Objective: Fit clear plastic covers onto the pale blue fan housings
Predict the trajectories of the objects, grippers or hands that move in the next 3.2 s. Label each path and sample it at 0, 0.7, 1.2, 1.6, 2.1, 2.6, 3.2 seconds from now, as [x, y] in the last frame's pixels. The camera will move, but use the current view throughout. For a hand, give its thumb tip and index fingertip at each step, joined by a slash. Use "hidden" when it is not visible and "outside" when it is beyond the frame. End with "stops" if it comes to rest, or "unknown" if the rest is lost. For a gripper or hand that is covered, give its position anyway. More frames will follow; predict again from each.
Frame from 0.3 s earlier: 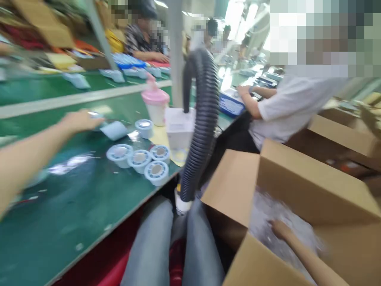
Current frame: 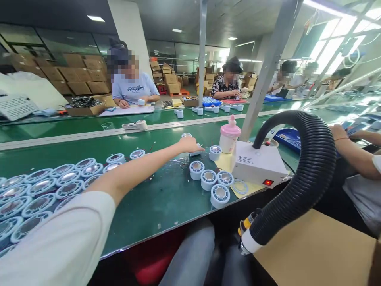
pale blue fan housing: [195, 153] [189, 194] outside outside outside outside outside
left hand: [201, 146]/[196, 144] [195, 178]/[200, 194] outside outside outside/[220, 273] outside outside

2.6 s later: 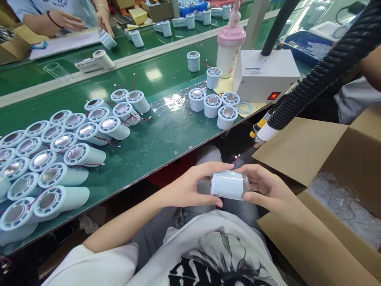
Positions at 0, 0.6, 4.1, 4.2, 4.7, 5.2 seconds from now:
pale blue fan housing: [227, 185] [228, 188] [216, 51] stops
clear plastic cover: [236, 186] [239, 189] [216, 54] stops
pale blue fan housing: [139, 101] [139, 101] [175, 143] [175, 140] [203, 189] [222, 179]
clear plastic cover: hidden hidden [235, 183] [231, 182] [231, 164] [230, 182]
left hand: [222, 212]/[236, 168] [222, 212]/[236, 170] [187, 155]/[192, 141] [191, 148]/[187, 132] [218, 175]/[217, 183] [225, 201]/[230, 168]
right hand: [241, 194]/[236, 174] [244, 174]/[236, 181] [239, 191]/[227, 176] [234, 188]/[222, 173] [229, 174]/[219, 165] [239, 170]/[241, 186]

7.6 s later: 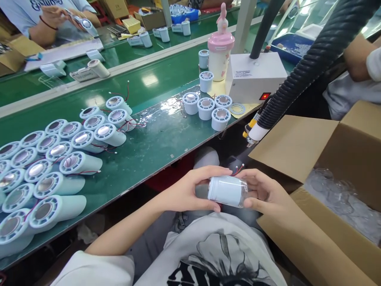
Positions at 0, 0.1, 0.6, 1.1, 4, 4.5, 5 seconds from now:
pale blue fan housing: [225, 191] [225, 192] [224, 194] [225, 195] [174, 67] stops
clear plastic cover: [236, 192] [235, 193] [234, 194] [235, 196] [174, 69] stops
pale blue fan housing: [121, 120] [121, 120] [121, 120] [121, 120] [152, 134] [207, 181] [203, 189]
clear plastic cover: hidden hidden hidden hidden [240, 191] [230, 182] [225, 180]
left hand: [217, 218]/[233, 175] [218, 218]/[232, 174] [215, 221]/[231, 176] [222, 221]/[234, 181] [136, 119]/[160, 131] [214, 177]/[217, 172] [210, 178]/[211, 186]
right hand: [242, 201]/[236, 180] [242, 197]/[235, 179] [240, 179]/[235, 190] [239, 174]/[235, 215] [243, 190]/[228, 177] [221, 191]/[224, 191] [223, 186]/[219, 178]

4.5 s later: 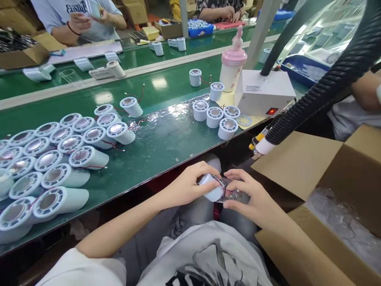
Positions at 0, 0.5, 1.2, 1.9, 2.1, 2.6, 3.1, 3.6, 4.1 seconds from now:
pale blue fan housing: [211, 188] [205, 195] [204, 192] [212, 191] [218, 191] [219, 195] [221, 198] stops
clear plastic cover: [233, 191] [230, 189] [229, 190] [224, 194] [226, 193] [231, 197] [233, 200] stops
left hand: [219, 185]/[221, 180] [215, 185]/[214, 193] [214, 187]/[215, 186] [216, 215]/[222, 183] [218, 210]/[224, 179] [216, 221]/[227, 178] [212, 225]/[228, 182] [211, 225]/[228, 183] [213, 227]/[228, 186]
right hand: [224, 199]/[227, 200] [227, 195]/[223, 186] [225, 197]/[220, 189] [230, 188]/[234, 202] [235, 182]/[237, 195] [230, 214]/[228, 189] [232, 209]/[229, 188] [234, 189]/[228, 191] [231, 179]/[224, 209]

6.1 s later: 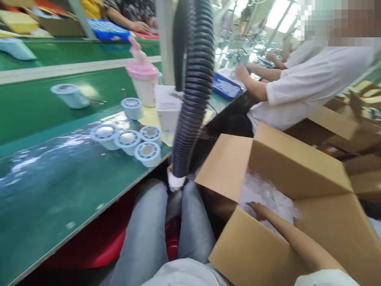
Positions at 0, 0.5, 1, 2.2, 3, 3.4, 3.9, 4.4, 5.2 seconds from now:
pale blue fan housing: hidden hidden outside outside outside outside [177, 211] outside outside
clear plastic cover: hidden hidden outside outside outside outside [185, 215] outside outside

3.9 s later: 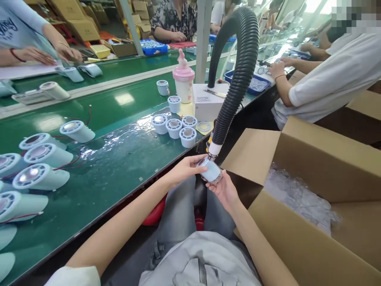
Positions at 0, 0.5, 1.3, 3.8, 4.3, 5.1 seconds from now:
pale blue fan housing: [210, 170] [190, 207] [175, 223] [123, 102] stops
clear plastic cover: [215, 174] [199, 209] [185, 224] [125, 104] stops
pale blue fan housing: [77, 131] [77, 131] [77, 131] [136, 170] [170, 204] [179, 205]
clear plastic cover: hidden hidden hidden hidden [195, 197] [189, 205]
left hand: [211, 170]/[213, 159] [187, 233]/[193, 189] [185, 243]/[190, 200] [137, 167]/[136, 135] [179, 213]/[186, 180] [180, 219]/[183, 187]
right hand: [220, 168]/[210, 172] [207, 191]/[204, 203] [205, 232]/[196, 200] unknown

